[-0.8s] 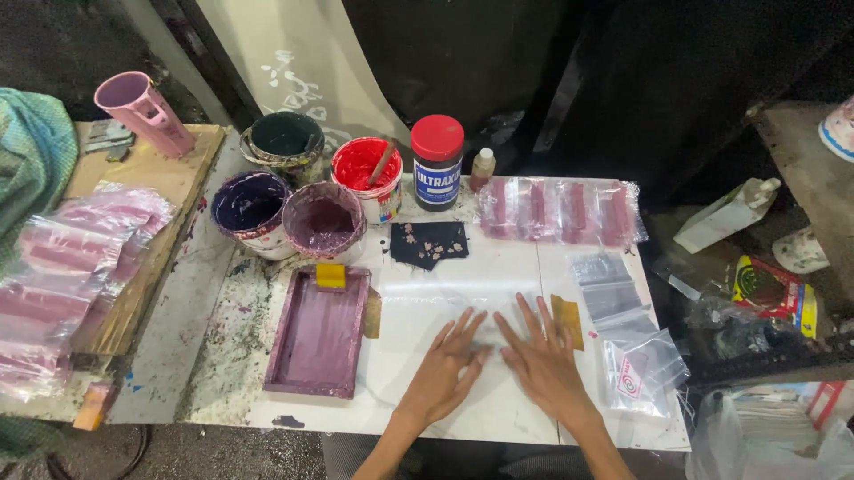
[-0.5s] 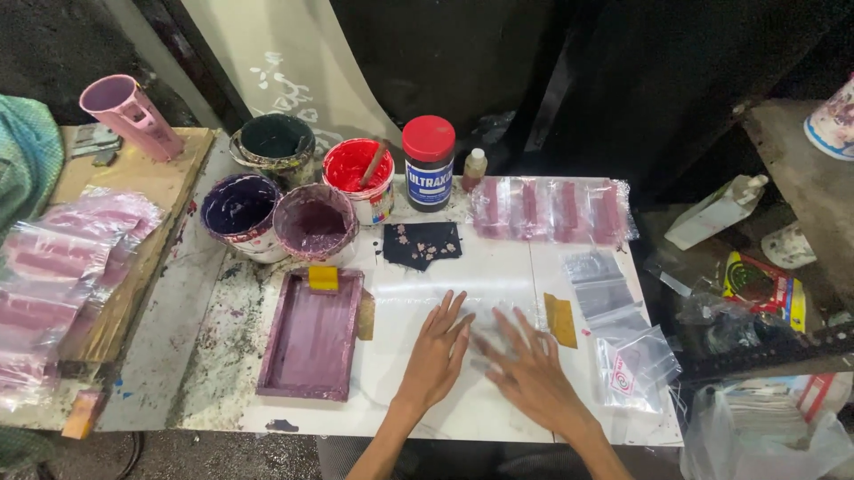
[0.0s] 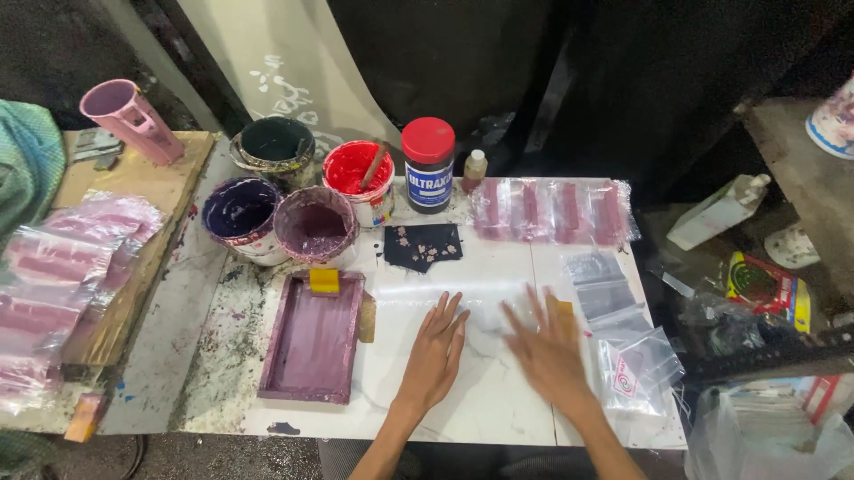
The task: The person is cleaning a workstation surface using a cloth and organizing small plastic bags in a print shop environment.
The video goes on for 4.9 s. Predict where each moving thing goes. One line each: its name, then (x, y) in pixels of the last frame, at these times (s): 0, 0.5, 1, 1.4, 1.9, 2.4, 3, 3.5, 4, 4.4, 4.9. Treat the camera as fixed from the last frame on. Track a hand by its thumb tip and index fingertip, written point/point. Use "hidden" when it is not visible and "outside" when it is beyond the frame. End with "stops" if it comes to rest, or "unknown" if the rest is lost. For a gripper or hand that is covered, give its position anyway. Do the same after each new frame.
left hand: (462, 330)/(471, 311) (474, 334)/(482, 315) (473, 322)/(463, 290) (502, 341)/(495, 306) (506, 343)/(499, 307) (507, 342)/(499, 308) (494, 336)/(509, 340) (493, 340)/(499, 317) (507, 364)/(510, 376) (506, 354)/(506, 326) (508, 353)/(511, 332)
right hand: (504, 334)/(501, 300) (515, 322)/(515, 291) (531, 330)/(542, 297) (524, 332)/(535, 293) (517, 326)/(521, 292) (527, 324)/(528, 291) (516, 378)/(499, 345) (514, 380)/(494, 359) (518, 348)/(509, 313) (531, 356)/(525, 321) (522, 366)/(531, 323)

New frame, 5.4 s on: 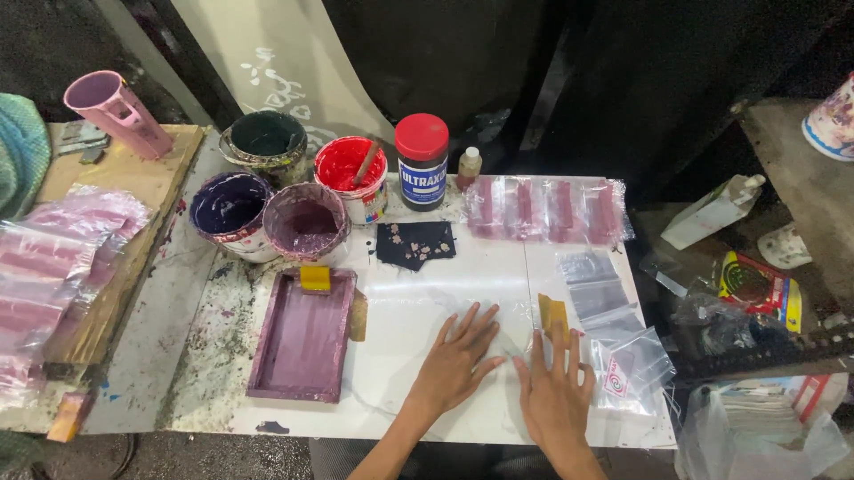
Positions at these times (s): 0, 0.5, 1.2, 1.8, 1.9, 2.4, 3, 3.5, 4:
purple screen printing frame: (303, 335) (303, 335) (303, 335) (303, 335) (303, 335) (303, 335) (303, 335) (304, 338) (340, 343)
left hand: (502, 362)/(498, 323) (464, 331)/(467, 304) (422, 317)/(432, 286) (418, 313)/(426, 284) (416, 315)/(426, 284) (408, 315)/(417, 283) (337, 321)/(348, 311) (278, 325)/(273, 318) (309, 331)/(315, 329)
right hand: (515, 363)/(536, 332) (487, 383)/(469, 346) (477, 357)/(476, 317) (428, 403)/(411, 368) (443, 376)/(425, 342) (438, 357)/(432, 319) (390, 362)/(381, 336) (345, 355)/(342, 330) (376, 358)/(374, 348)

